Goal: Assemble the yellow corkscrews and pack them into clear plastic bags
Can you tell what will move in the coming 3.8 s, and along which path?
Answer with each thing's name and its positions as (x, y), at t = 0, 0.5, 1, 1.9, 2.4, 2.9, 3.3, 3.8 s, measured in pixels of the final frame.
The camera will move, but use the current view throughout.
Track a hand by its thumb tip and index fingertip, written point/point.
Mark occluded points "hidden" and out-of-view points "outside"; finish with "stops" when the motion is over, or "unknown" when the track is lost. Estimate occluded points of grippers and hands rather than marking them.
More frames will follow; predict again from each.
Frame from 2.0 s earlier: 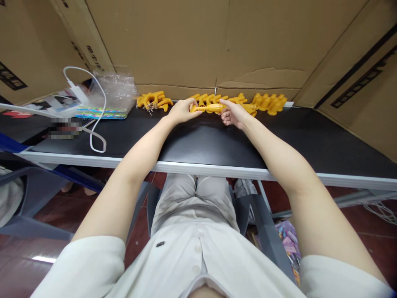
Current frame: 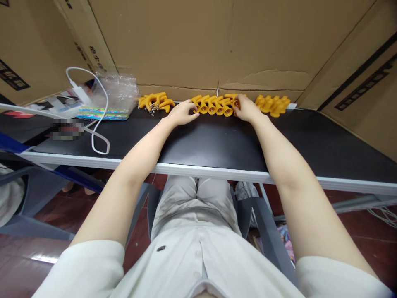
right hand: (231, 110)/(231, 101) (236, 119)/(240, 103) (235, 119)/(237, 104) (258, 114)/(253, 110) (262, 103)/(258, 98) (267, 108)/(264, 106) (262, 111)/(256, 107) (274, 99)/(274, 98)

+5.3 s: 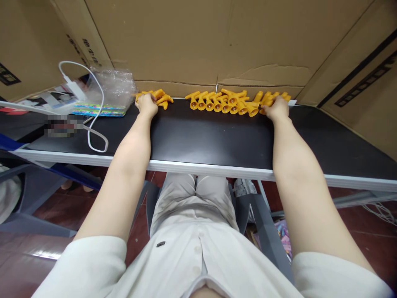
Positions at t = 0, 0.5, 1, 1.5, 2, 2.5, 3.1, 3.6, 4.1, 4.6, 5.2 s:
yellow T-handle with metal screw: (146, 96) (147, 73) (153, 79) (165, 83) (172, 84) (182, 88) (186, 91) (195, 95) (195, 103) (194, 101) (194, 105)
yellow corkscrew sleeve: hidden hidden hidden (270, 102) (235, 93) (215, 108) (217, 107) (216, 107) (216, 105) (215, 102) (213, 105)
left hand: (158, 98)/(154, 101) (146, 85)/(144, 81) (167, 87)/(162, 83) (172, 76)/(172, 88) (183, 79)/(179, 91) (191, 84)/(190, 93) (194, 88)/(195, 93) (201, 85)/(202, 100) (196, 108)/(197, 90) (190, 108)/(193, 99) (192, 112)/(192, 106)
right hand: (262, 107)/(273, 100) (261, 109)/(271, 103) (262, 111)/(271, 104) (262, 111)/(272, 104) (232, 101)/(232, 92) (209, 115)/(211, 110) (211, 113)/(214, 110) (209, 112)/(213, 109) (211, 112)/(212, 107) (210, 109)/(215, 97) (209, 99)/(217, 104)

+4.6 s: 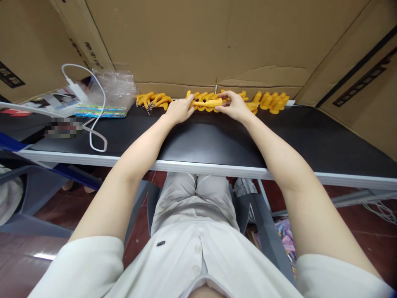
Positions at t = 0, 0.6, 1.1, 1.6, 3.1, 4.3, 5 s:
right hand: (209, 109)/(214, 98) (209, 100)/(216, 105) (212, 92)/(214, 108) (208, 104)/(216, 108) (212, 95)/(213, 108) (212, 90)/(211, 109) (216, 97)/(215, 101)

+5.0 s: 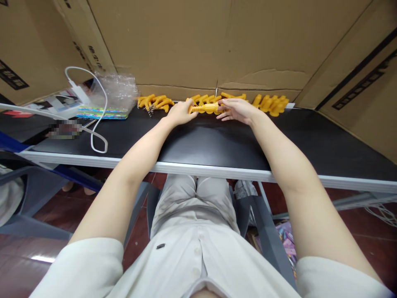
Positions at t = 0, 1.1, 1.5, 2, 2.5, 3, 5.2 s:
yellow T-handle with metal screw: (194, 108) (194, 109) (194, 109) (194, 109) (196, 108) (237, 85) (241, 94)
yellow corkscrew sleeve: (212, 108) (213, 108) (213, 108) (212, 108) (215, 105) (254, 85) (241, 102)
left hand: (196, 113)/(193, 107) (196, 114)/(194, 107) (195, 114)/(194, 106) (195, 114)/(194, 106) (197, 114)/(197, 102) (193, 115)/(196, 99) (195, 117)/(195, 118)
right hand: (216, 99)/(216, 104) (212, 106)/(217, 107) (213, 105)/(215, 104) (213, 104)/(216, 104) (217, 100)/(223, 100) (245, 86)/(251, 81) (259, 102)/(257, 98)

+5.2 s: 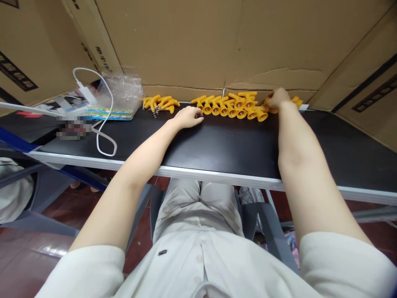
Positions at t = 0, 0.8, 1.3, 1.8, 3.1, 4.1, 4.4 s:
yellow T-handle with metal screw: hidden hidden hidden hidden (171, 89) (192, 101) (200, 108)
yellow corkscrew sleeve: hidden hidden hidden (279, 104) (280, 103) (223, 112) (223, 112)
left hand: (201, 119)/(201, 119) (200, 119)/(200, 120) (201, 119)/(201, 120) (190, 110)/(191, 109) (182, 93)/(176, 89) (201, 104)/(193, 95) (205, 96)/(201, 100)
right hand: (270, 103)/(267, 99) (280, 95)/(281, 91) (281, 108)/(277, 104) (271, 116)/(280, 108) (275, 110)/(283, 106) (215, 119)/(215, 113) (214, 118)/(216, 112)

